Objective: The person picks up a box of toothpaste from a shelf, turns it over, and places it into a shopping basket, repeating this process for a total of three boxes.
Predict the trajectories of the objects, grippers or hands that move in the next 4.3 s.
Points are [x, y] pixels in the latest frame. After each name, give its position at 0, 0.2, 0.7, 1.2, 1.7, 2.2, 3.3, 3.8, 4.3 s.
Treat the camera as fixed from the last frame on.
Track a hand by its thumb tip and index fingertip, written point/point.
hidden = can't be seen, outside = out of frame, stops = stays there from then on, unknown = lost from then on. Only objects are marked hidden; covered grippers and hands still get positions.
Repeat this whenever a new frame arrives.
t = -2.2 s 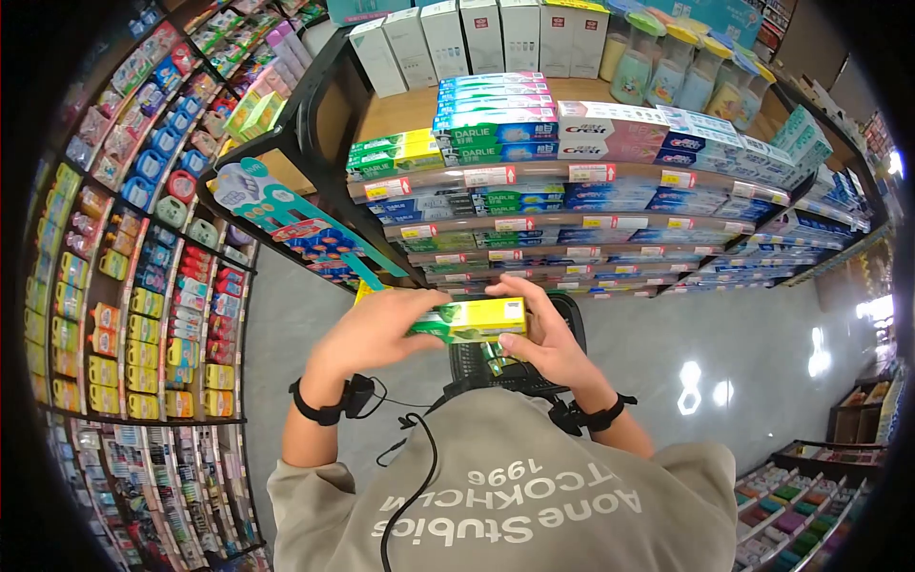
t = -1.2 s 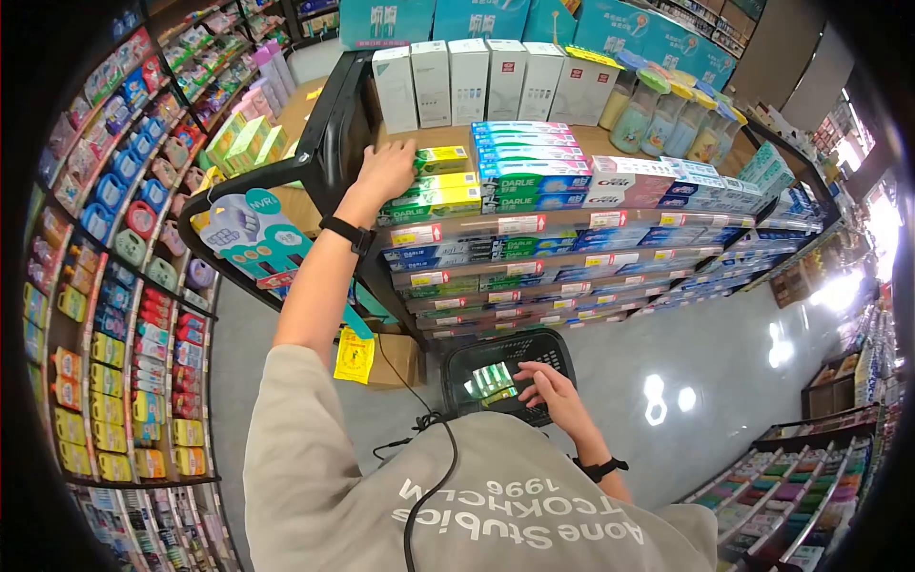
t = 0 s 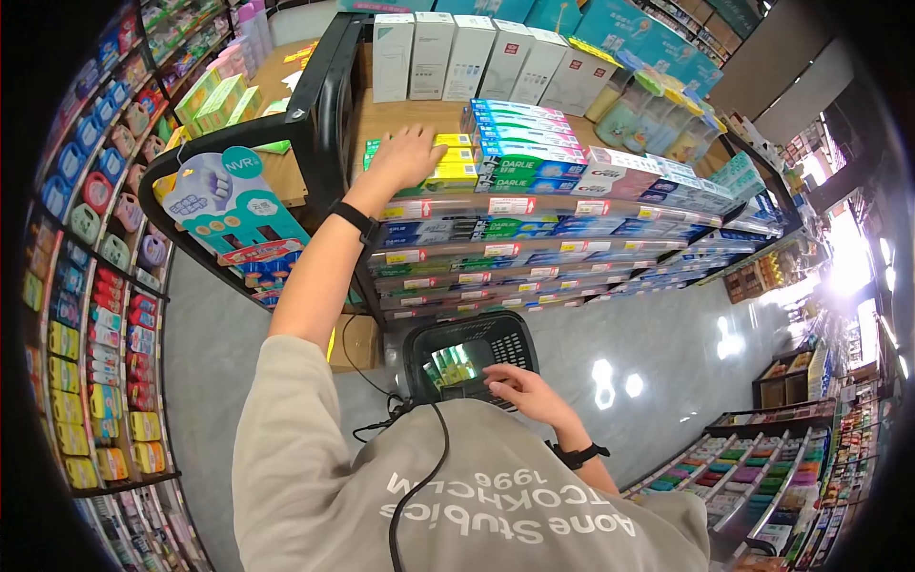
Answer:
left hand: [441, 148]/[429, 135] [440, 147]/[425, 136] [437, 146]/[422, 140] [435, 150]/[428, 139] [433, 151]/[432, 138] [462, 177]/[459, 158] [421, 367]/[402, 357] stops
right hand: [494, 386]/[487, 371] [499, 387]/[493, 372] [504, 387]/[497, 371] [499, 385]/[494, 369] [496, 382]/[490, 367] [527, 382]/[522, 370] [480, 373]/[483, 373] [468, 374]/[476, 368] [468, 377]/[474, 379]

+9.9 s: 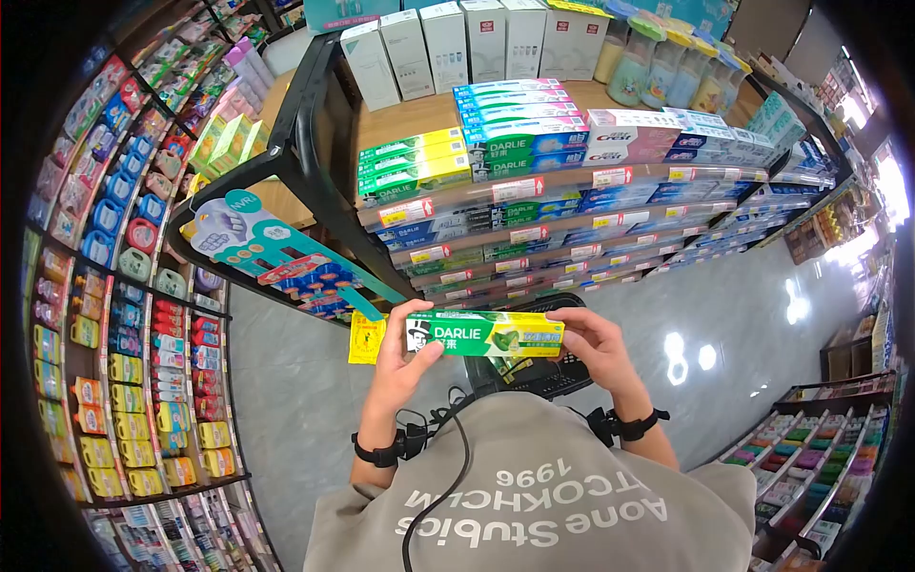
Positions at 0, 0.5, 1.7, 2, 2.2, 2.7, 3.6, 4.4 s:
green and yellow Darlie toothpaste box: [485, 335] [489, 334] [376, 79] [409, 81] [399, 109] [406, 129] stops
left hand: [442, 346]/[429, 305] [446, 360]/[434, 318] [394, 84]/[371, 72] [406, 97]/[394, 73] [401, 123]/[395, 97] [421, 134]/[410, 120] [439, 135]/[426, 114] [445, 132]/[436, 113]
right hand: [564, 336]/[550, 315] [548, 349]/[544, 316] [575, 353]/[570, 340] [588, 359]/[582, 355] [594, 360]/[587, 356] [582, 360]/[576, 355] [564, 350]/[557, 345] [551, 349]/[543, 345]

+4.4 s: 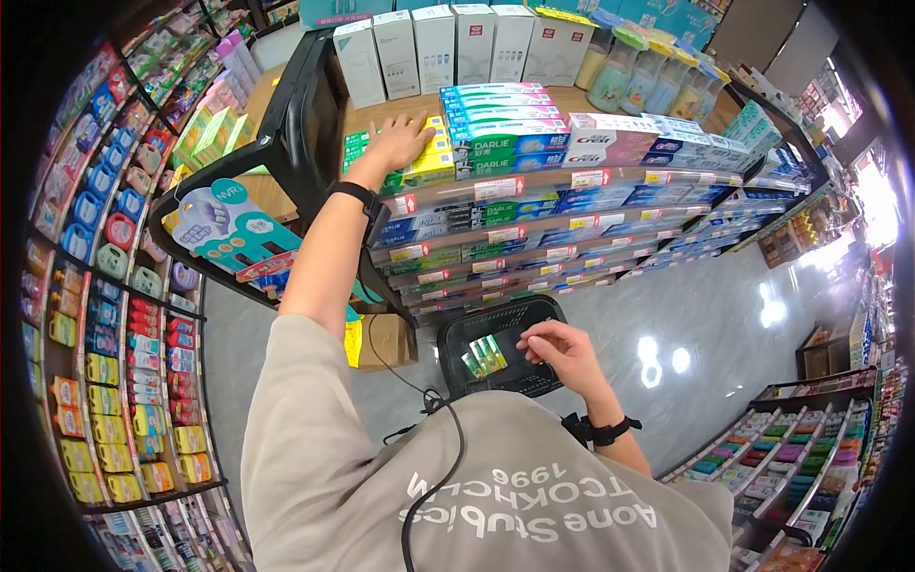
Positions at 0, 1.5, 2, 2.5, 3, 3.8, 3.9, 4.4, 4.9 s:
right hand: [533, 341]/[525, 337] [522, 340]/[514, 335] [513, 339]/[505, 332] [503, 341]/[497, 333] [514, 338]/[507, 326] [513, 342]/[510, 311] [512, 342]/[507, 315] [512, 342]/[507, 325] [513, 341]/[507, 325]

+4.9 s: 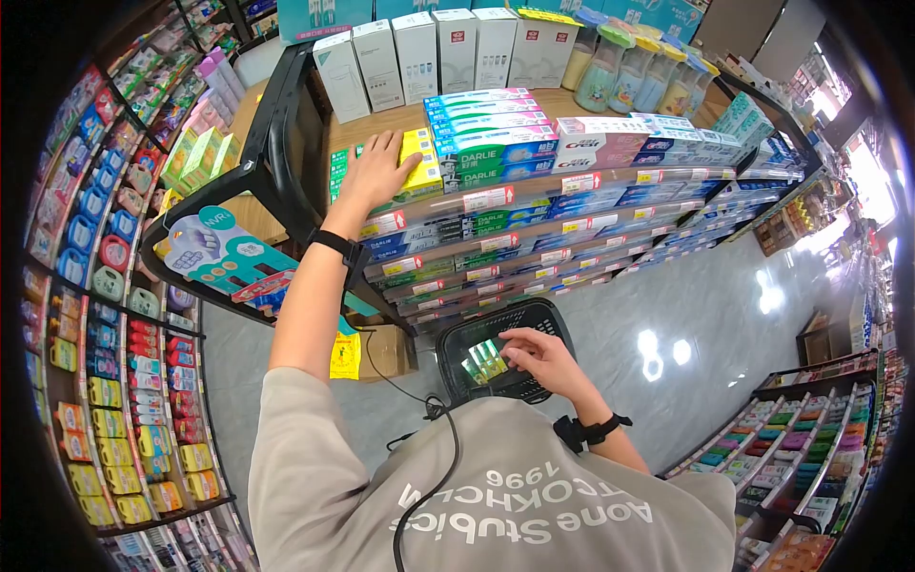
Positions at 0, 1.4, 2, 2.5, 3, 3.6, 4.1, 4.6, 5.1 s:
right hand: [509, 354]/[503, 338] [520, 353]/[513, 338] [547, 350]/[542, 335] [568, 339]/[563, 336] [534, 351]/[532, 353] [512, 359]/[515, 362] [504, 366]/[511, 363] stops

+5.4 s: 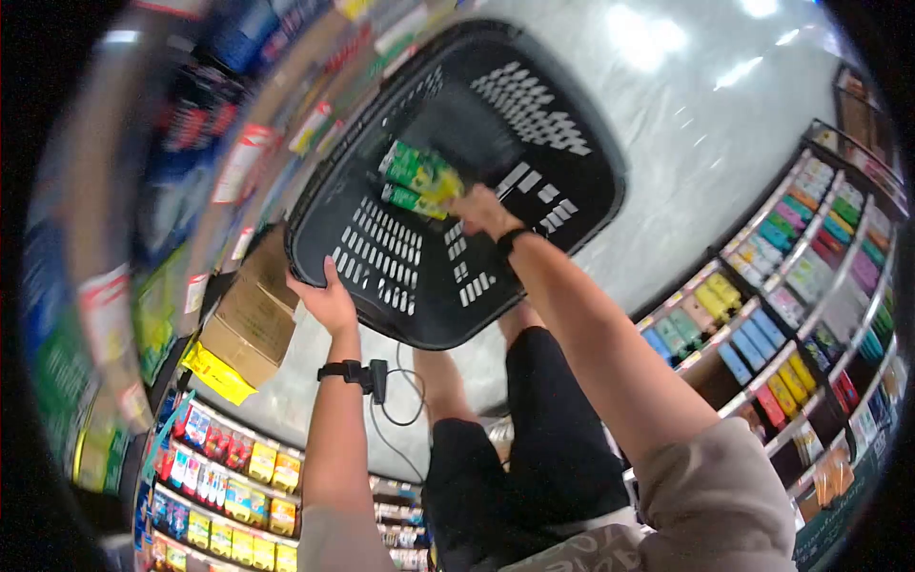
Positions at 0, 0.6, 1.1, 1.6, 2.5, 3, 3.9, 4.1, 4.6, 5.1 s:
green and yellow Darlie toothpaste box: [436, 174] outside hidden hidden hidden hidden hidden hidden hidden hidden

